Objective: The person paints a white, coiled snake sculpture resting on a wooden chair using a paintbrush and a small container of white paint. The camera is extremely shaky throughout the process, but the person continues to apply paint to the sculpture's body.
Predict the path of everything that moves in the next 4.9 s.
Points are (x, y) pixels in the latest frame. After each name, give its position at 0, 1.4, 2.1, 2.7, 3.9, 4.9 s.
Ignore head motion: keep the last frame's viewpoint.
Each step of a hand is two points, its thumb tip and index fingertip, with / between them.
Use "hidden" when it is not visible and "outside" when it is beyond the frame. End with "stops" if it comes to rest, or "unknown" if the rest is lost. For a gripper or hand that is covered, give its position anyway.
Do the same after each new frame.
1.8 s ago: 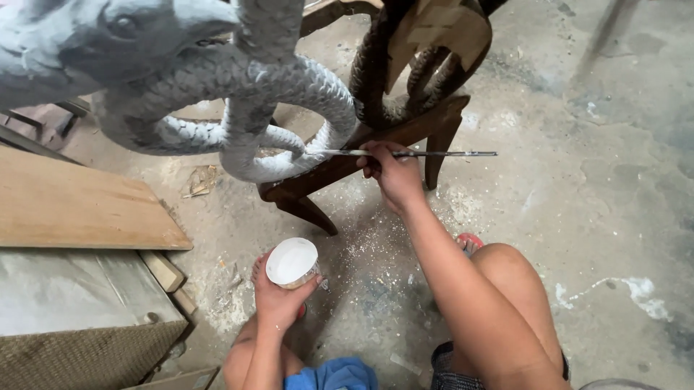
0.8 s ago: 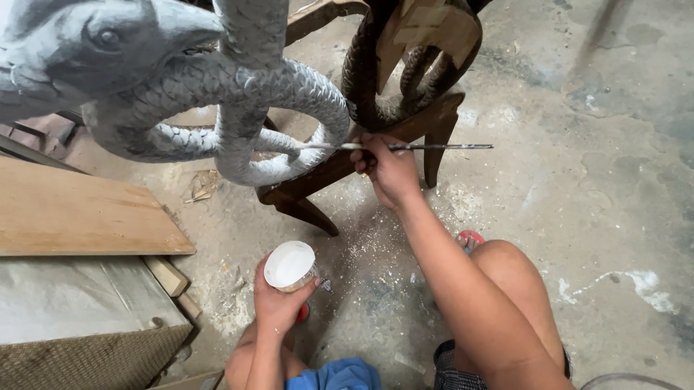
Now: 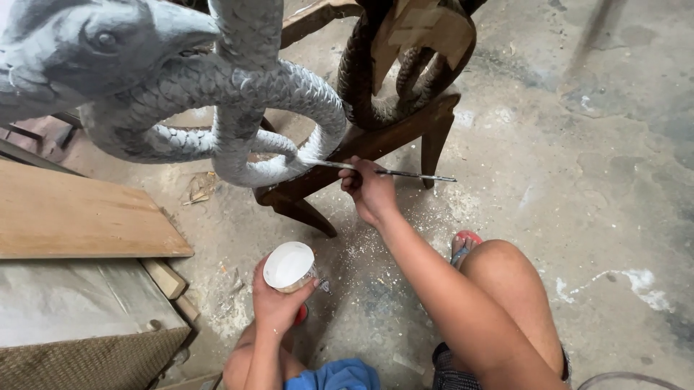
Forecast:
small cup of white paint: (290, 268) (288, 265) (287, 266) (286, 267) (305, 265) (284, 266)
long thin paintbrush: (378, 171) (381, 180) (381, 188) (391, 176) (328, 221) (338, 248)
left hand: (315, 283)/(275, 256) (313, 282)/(274, 254) (314, 280)/(276, 254) (310, 282)/(275, 252) (318, 285)/(288, 250) (304, 285)/(269, 255)
right hand: (355, 160)/(350, 159) (356, 165)/(347, 166) (349, 173)/(342, 170) (358, 160)/(353, 155) (287, 249)/(299, 256) (316, 229)/(302, 213)

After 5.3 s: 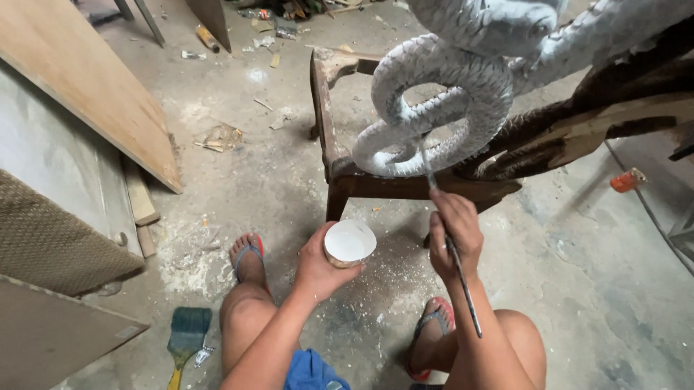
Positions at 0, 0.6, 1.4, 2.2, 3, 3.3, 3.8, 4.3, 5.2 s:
long thin paintbrush: (450, 239) (440, 243) (430, 247) (446, 245) (442, 244) (434, 245) stops
right hand: (433, 215)/(430, 195) (430, 221)/(425, 205) (417, 220)/(415, 200) (435, 216)/(431, 199) (430, 216)/(426, 201) (424, 224)/(424, 207) (421, 218)/(422, 201) (419, 224)/(417, 208) (423, 223)/(424, 207)

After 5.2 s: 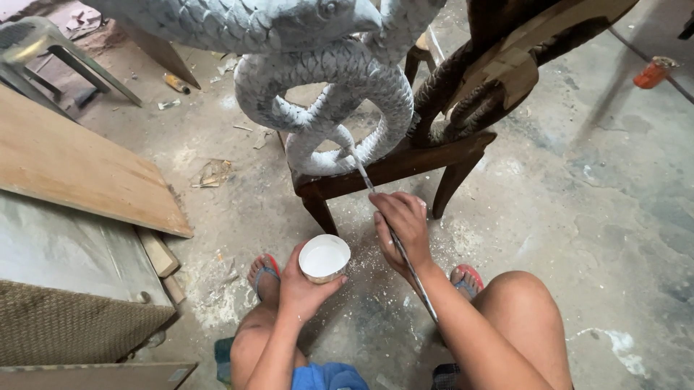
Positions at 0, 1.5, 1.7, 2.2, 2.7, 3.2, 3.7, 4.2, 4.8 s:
long thin paintbrush: (393, 234) (393, 234) (399, 226) (407, 227) (394, 236) (415, 220) (417, 207) (434, 192) (450, 216)
right hand: (376, 213)/(372, 197) (371, 213)/(364, 196) (382, 205)/(371, 188) (386, 203)/(375, 192) (374, 214)/(366, 203) (355, 237)/(355, 243) (365, 225)/(364, 231) (389, 207)/(388, 218) (394, 227)/(392, 224)

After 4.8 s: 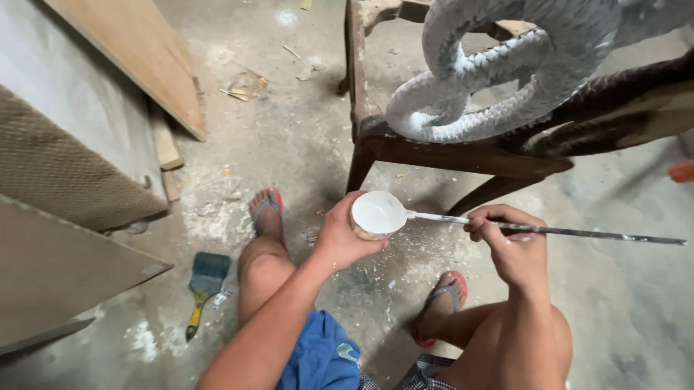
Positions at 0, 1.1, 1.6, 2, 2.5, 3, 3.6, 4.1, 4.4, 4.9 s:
small cup of white paint: (377, 216) (356, 206) (357, 207) (356, 207) (353, 206) (342, 200) stops
long thin paintbrush: (542, 230) (411, 203) (410, 203) (402, 202) (400, 189) (402, 198) (405, 191) (407, 199) (405, 198) (406, 207)
left hand: (384, 244)/(368, 197) (361, 233)/(346, 188) (363, 235)/(346, 190) (361, 234)/(344, 188) (357, 232)/(342, 186) (350, 225)/(328, 181) stops
right hand: (472, 217)/(470, 214) (395, 191)/(415, 171) (396, 188)/(416, 168) (390, 182)/(409, 162) (388, 172)/(410, 154) (393, 172)/(412, 153) (389, 180)/(408, 160) (391, 182)/(412, 163) (388, 187)/(406, 166) (388, 191)/(407, 169)

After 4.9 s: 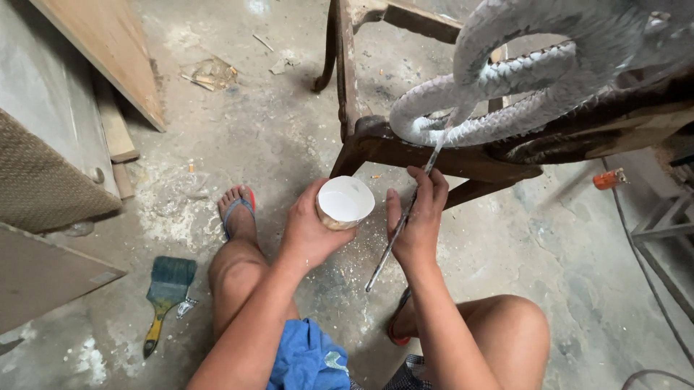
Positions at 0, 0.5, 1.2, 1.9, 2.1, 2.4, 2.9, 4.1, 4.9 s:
small cup of white paint: (345, 203) (344, 203) (345, 204) (369, 216) (366, 215) (356, 209) (357, 207) stops
long thin paintbrush: (409, 208) (407, 210) (415, 202) (463, 198) (492, 207) (506, 203) (507, 206) (415, 123) (427, 113)
left hand: (349, 230)/(328, 183) (352, 230)/(330, 183) (353, 231)/(331, 183) (368, 242)/(358, 192) (365, 241)/(354, 193) (356, 236)/(342, 190) (362, 232)/(341, 185) (357, 227)/(338, 181) (355, 232)/(337, 181)
right hand: (391, 192)/(410, 171) (394, 192)/(409, 173) (402, 179)/(416, 163) (397, 197)/(392, 212) (412, 195)/(403, 209) (442, 192)/(430, 210) (455, 195)/(440, 207) (427, 118)/(447, 140) (417, 127)/(438, 131)

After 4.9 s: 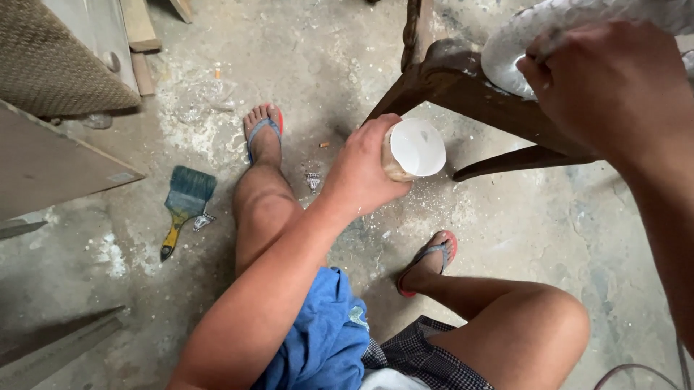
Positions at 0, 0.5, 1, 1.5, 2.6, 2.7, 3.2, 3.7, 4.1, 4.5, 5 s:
small cup of white paint: (413, 149) (411, 150) (412, 150) (412, 152) (408, 154) (409, 154) (409, 155) (408, 159) (399, 159) (402, 159) (489, 153)
long thin paintbrush: (548, 43) (545, 54) (555, 63) (511, 179) (515, 188) (519, 187) (522, 189) (536, 182) (545, 210) (582, 220) (638, 230)
left hand: (405, 185)/(397, 119) (406, 184)/(398, 122) (406, 185)/(396, 121) (406, 181)/(401, 122) (412, 188)/(401, 127) (414, 189)/(402, 127) (418, 187)/(406, 126) (415, 192)/(404, 133) (411, 195)/(394, 133) (414, 194)/(397, 137) (506, 201)/(484, 113)
right hand: (527, 62)/(552, 74) (518, 65)/(532, 66) (526, 65)/(534, 60) (506, 152)/(510, 125) (515, 166)/(524, 143) (518, 164)/(528, 142) (522, 168)/(529, 145) (529, 176)/(534, 150) (548, 182)/(558, 152) (575, 200)/(592, 170) (640, 190)/(628, 166)

